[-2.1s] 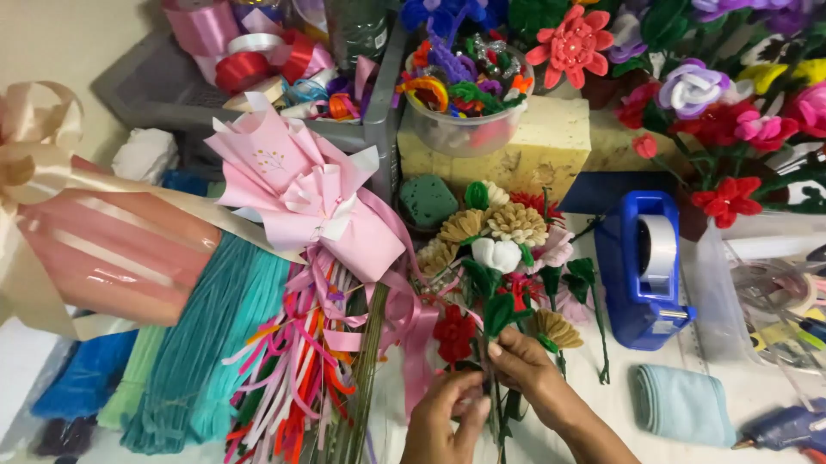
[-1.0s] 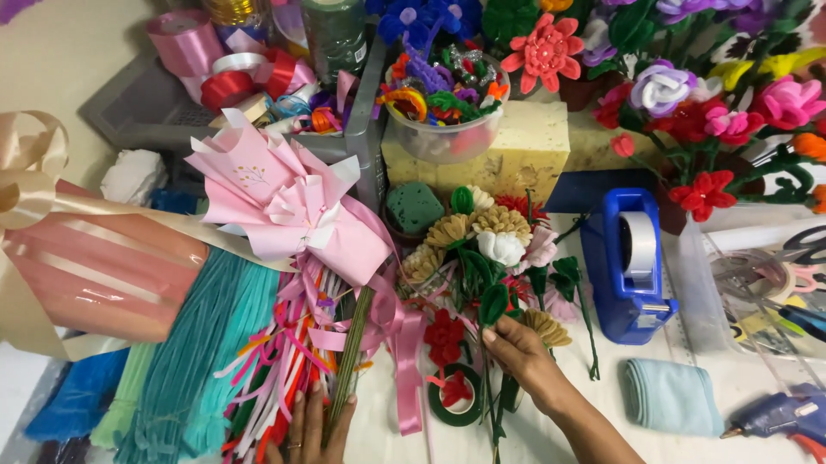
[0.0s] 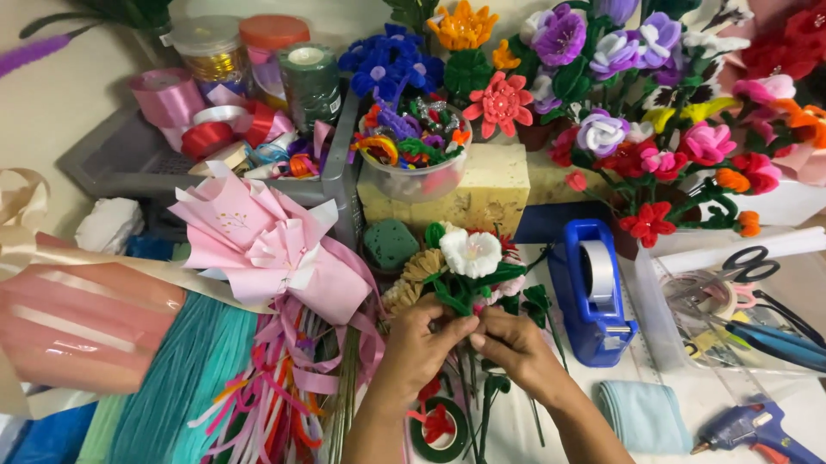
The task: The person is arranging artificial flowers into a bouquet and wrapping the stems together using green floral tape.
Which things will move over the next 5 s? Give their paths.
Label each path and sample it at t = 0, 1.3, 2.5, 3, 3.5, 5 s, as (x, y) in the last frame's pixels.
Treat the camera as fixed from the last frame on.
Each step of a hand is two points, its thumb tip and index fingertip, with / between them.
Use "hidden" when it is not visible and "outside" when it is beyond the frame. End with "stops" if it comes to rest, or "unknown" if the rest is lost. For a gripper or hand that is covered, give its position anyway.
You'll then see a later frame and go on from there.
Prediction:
white pipe-cleaner flower with green leaves and stem: (465, 286) (441, 312) (443, 317) (447, 318) (444, 315) (435, 318)
left hand: (476, 320)/(475, 314) (465, 347)/(461, 351) (462, 349)/(473, 344) (466, 350)/(462, 356) (474, 353)/(478, 344) (461, 348)/(469, 347)
right hand: (470, 336)/(487, 357) (466, 361)/(476, 381) (465, 360)/(480, 380) (468, 364)/(480, 382) (470, 365)/(483, 384) (461, 365)/(479, 377)

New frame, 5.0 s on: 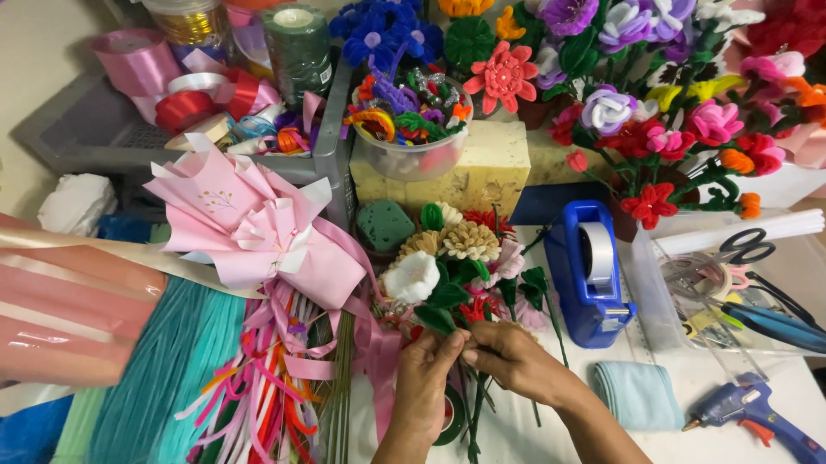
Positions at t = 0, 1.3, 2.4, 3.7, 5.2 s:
white pipe-cleaner flower with green leaves and stem: (435, 304) (438, 290) (447, 288) (436, 280) (432, 287)
left hand: (462, 335)/(469, 333) (452, 331)/(468, 337) (458, 329)/(471, 337) (445, 325)/(466, 320) (448, 335)/(455, 323)
right hand: (462, 352)/(480, 364) (462, 354)/(463, 371) (467, 355)/(473, 369) (466, 347)/(473, 369) (459, 343)/(466, 350)

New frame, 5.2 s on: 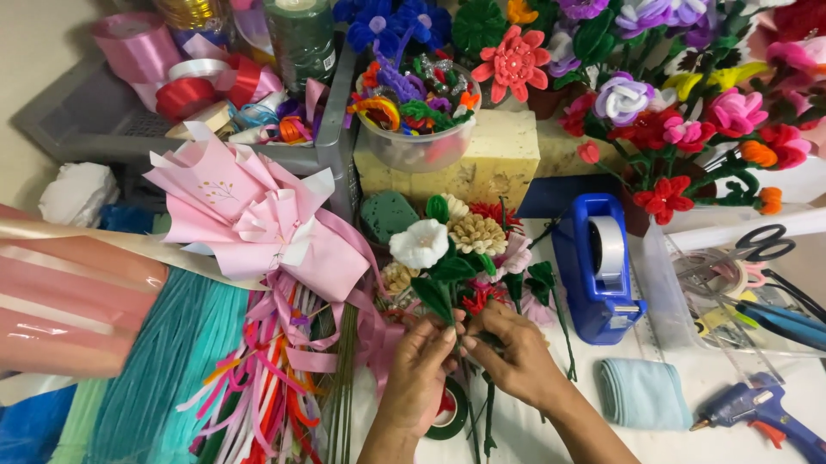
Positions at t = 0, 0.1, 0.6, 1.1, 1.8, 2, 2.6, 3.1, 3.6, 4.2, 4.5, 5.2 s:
white pipe-cleaner flower with green leaves and stem: (436, 281) (436, 284) (419, 277) (417, 283) (414, 283) (414, 284) (433, 277) (419, 279) (445, 276) (407, 285) (404, 286) (418, 279)
left hand: (452, 330)/(460, 318) (459, 334)/(462, 318) (444, 326)/(445, 323) (433, 322)/(440, 299) (441, 325)/(444, 298) (449, 325)/(447, 303) (443, 321)/(439, 310) (433, 319)/(438, 301) (444, 326)/(445, 300) (428, 318)/(440, 292) (445, 323)/(441, 313) (448, 323)/(452, 321)
right hand: (463, 339)/(470, 346) (463, 339)/(470, 343) (453, 336)/(462, 341) (452, 334)/(473, 356) (454, 343)/(472, 362) (451, 341)/(460, 359) (444, 341)/(453, 354) (453, 342)/(449, 348) (448, 343)/(460, 366) (453, 346)/(459, 365) (453, 345)/(467, 362) (460, 352)/(459, 367)

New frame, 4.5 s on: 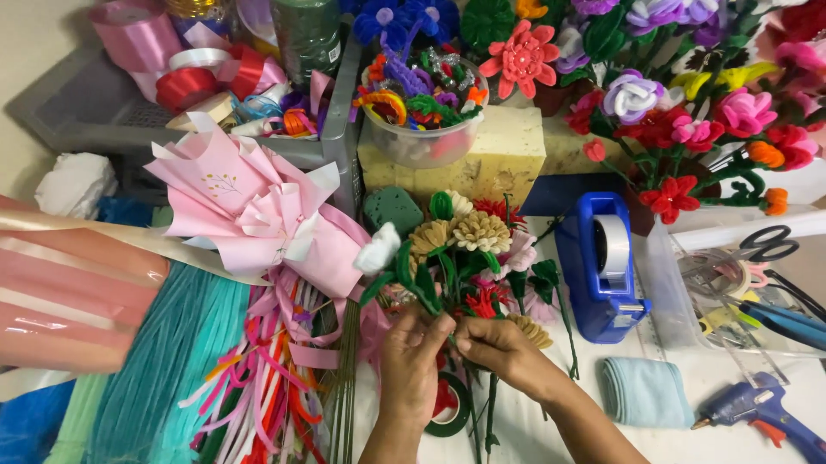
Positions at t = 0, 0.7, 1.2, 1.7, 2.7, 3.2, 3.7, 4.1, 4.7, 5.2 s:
white pipe-cleaner flower with green leaves and stem: (409, 281) (423, 275) (436, 273) (436, 269) (443, 261) (412, 265) (430, 260) (412, 268) (426, 256) (407, 267)
left hand: (451, 319)/(446, 309) (454, 319)/(457, 318) (465, 326)/(445, 292) (458, 318)/(446, 317) (462, 315)/(458, 308) (444, 311)/(442, 279) (452, 311)/(443, 297) (454, 311)/(448, 298) (450, 310)/(450, 284) (450, 311)/(439, 294)
right hand: (457, 342)/(471, 359) (465, 348)/(463, 364) (468, 353)/(470, 368) (463, 347)/(480, 360) (456, 343)/(451, 349) (461, 342)/(477, 362) (464, 351)/(472, 371) (459, 349)/(480, 362) (460, 354)/(475, 367) (466, 352)/(482, 368)

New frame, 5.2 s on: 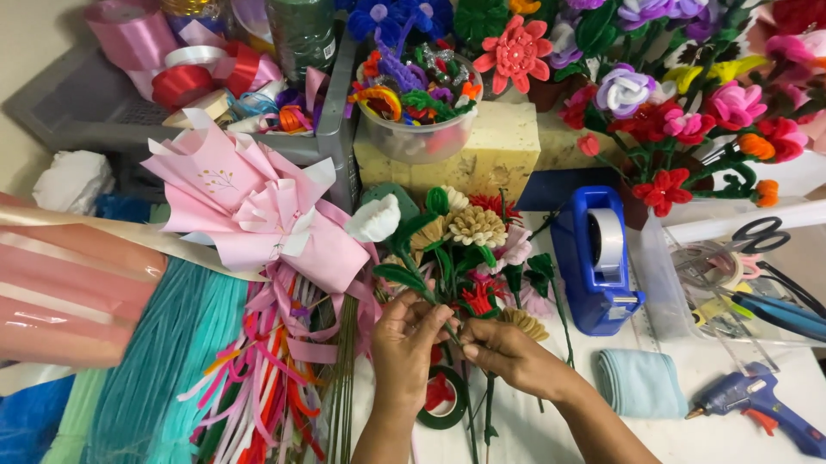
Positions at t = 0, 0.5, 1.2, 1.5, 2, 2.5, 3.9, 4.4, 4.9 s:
white pipe-cleaner flower with green leaves and stem: (403, 263) (399, 258) (410, 258) (396, 266) (395, 271) (407, 270) (398, 268) (393, 276) (391, 276)
black-handled scissors: (747, 242) (747, 242) (747, 242) (747, 242) (747, 242) (747, 242) (771, 301) (578, 361) (608, 352)
left hand: (445, 306)/(434, 290) (449, 311)/(439, 288) (451, 323)/(440, 283) (450, 329)/(444, 285) (462, 340)/(453, 298) (458, 333)/(453, 304) (460, 341)/(456, 316) stops
right hand: (462, 346)/(478, 361) (458, 351)/(469, 368) (460, 349)/(476, 362) (458, 358)/(475, 366) (465, 362)/(476, 365) (493, 350)/(483, 324) outside/(821, 338) (602, 367)/(590, 385) (632, 401)/(626, 387)

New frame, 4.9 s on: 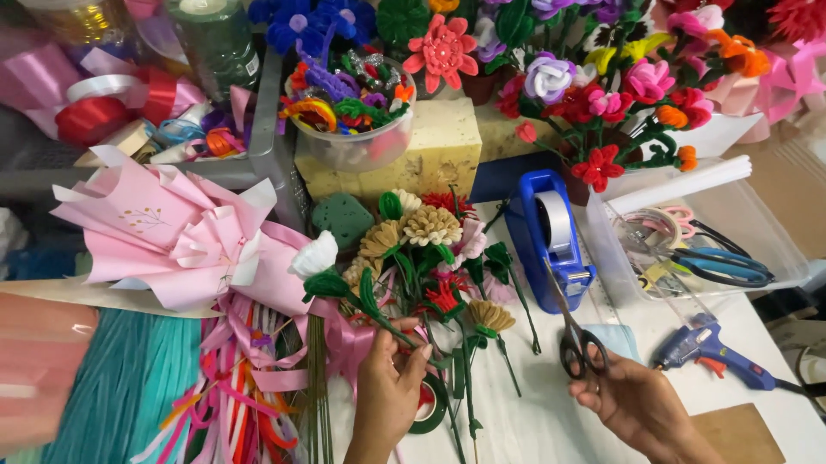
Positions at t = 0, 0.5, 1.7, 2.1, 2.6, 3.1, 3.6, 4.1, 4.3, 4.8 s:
white pipe-cleaner flower with green leaves and stem: (352, 291) (346, 293) (358, 289) (343, 295) (324, 297) (321, 300) (320, 300) (331, 302) stops
black-handled scissors: (572, 330) (474, 392) (457, 385) (470, 384) (467, 409) (465, 394) (466, 392) (543, 356) (541, 340) (533, 329)
left hand: (428, 348)/(420, 327) (427, 342)/(418, 325) (441, 349)/(433, 339) (429, 339)/(419, 329) (421, 335)/(409, 327) (418, 335)/(405, 329) (416, 335)/(404, 327) (426, 343)/(416, 336) (427, 344)/(416, 336) (433, 346)/(421, 336)
right hand: (599, 372)/(592, 360) (514, 433)/(492, 413) (473, 425)/(461, 410) (489, 435)/(454, 403) (492, 435)/(449, 431) (481, 419)/(452, 414) (480, 415)/(454, 407) (538, 365)/(551, 360) (540, 357)/(559, 349) (491, 355)/(487, 350)

